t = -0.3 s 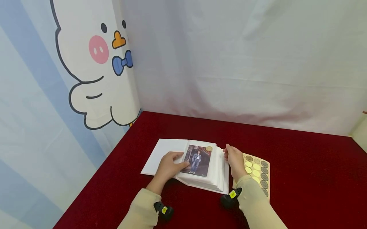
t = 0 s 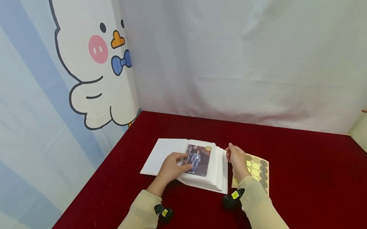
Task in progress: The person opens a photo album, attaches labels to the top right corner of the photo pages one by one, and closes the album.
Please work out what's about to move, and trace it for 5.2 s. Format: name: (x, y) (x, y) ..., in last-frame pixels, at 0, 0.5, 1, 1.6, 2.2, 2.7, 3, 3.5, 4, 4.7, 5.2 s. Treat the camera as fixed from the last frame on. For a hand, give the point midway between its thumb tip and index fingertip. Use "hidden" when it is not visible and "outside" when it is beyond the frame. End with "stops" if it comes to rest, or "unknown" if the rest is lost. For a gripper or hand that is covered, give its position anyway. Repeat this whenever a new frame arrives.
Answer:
left hand: (188, 157) (193, 164) (197, 167) (188, 157) (185, 153) (179, 151) (168, 150) (160, 151) (154, 155) (153, 162) (156, 156)
right hand: (223, 145) (225, 145) (224, 146) (224, 147) (209, 144) (211, 148) (211, 152) (212, 152) (212, 153) (211, 153) (214, 151)

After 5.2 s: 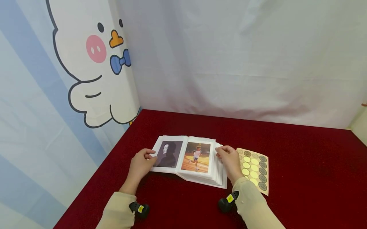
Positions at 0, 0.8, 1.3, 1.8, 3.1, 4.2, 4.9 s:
left hand: (155, 153) (169, 144) (177, 142) (186, 141) (203, 142) (220, 144) (227, 147)
right hand: (213, 147) (223, 143) (228, 144) (234, 145) (246, 146) (261, 150) (268, 151)

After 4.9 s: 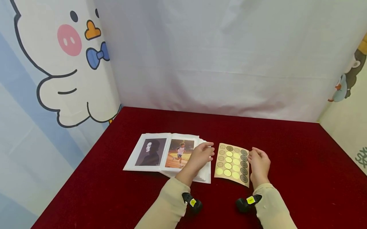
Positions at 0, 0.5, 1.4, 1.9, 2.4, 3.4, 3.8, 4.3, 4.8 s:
sheet of round gold stickers: (232, 164) (232, 164) (235, 161) (232, 154) (230, 151) (223, 151) stops
left hand: (210, 144) (211, 145) (220, 155) (221, 147) (221, 142) stops
right hand: (247, 147) (250, 148) (248, 148) (237, 146) (228, 145) (222, 145) (220, 147) (219, 148) (223, 146)

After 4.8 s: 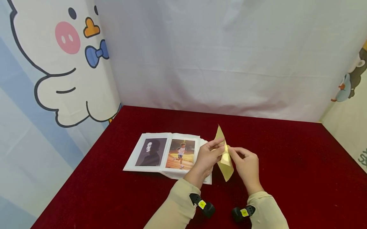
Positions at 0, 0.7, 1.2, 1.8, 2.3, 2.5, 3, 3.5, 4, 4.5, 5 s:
sheet of round gold stickers: (224, 154) (225, 155) (226, 155) (226, 159) (229, 168) (230, 168) (234, 172) stops
round gold sticker: (228, 149) (232, 147) (234, 145) (231, 144) (231, 148) (232, 149) (231, 149) (230, 149) (226, 146) (219, 144) (212, 146)
left hand: (220, 141) (218, 142) (213, 151) (217, 159) (218, 162) (221, 161) (218, 155) (211, 149) (199, 144) (191, 143) (184, 142)
right hand: (224, 147) (229, 144) (231, 143) (228, 146) (227, 146) (226, 146) (228, 146) (227, 146) (223, 143) (215, 141) (209, 142)

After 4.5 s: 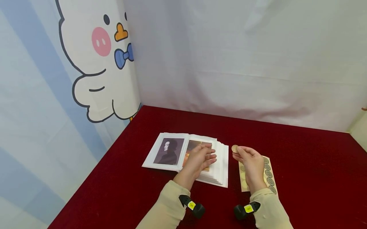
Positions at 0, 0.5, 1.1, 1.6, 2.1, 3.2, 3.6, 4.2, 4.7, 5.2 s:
round gold sticker: (235, 149) (229, 150) (226, 150) (224, 149) (224, 149) (224, 149) (223, 149) (218, 148) (211, 145) (206, 144)
left hand: (208, 146) (201, 144) (190, 145) (180, 143) (170, 141) (165, 146) (168, 149) unknown
right hand: (232, 145) (225, 146) (223, 145) (221, 145) (221, 145) (221, 145) (220, 145) (215, 145) (209, 142) (204, 140)

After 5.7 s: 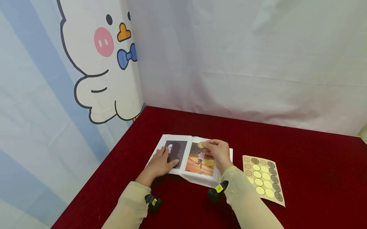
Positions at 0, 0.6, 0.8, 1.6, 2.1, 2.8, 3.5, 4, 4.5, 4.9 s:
round gold sticker: (201, 145) (196, 144) (195, 144) (191, 141) (187, 140) (185, 141) (183, 144) stops
right hand: (200, 142) (195, 141) (194, 141) (190, 138) (185, 137) (183, 139) (182, 141) (183, 140) (186, 139) (186, 134)

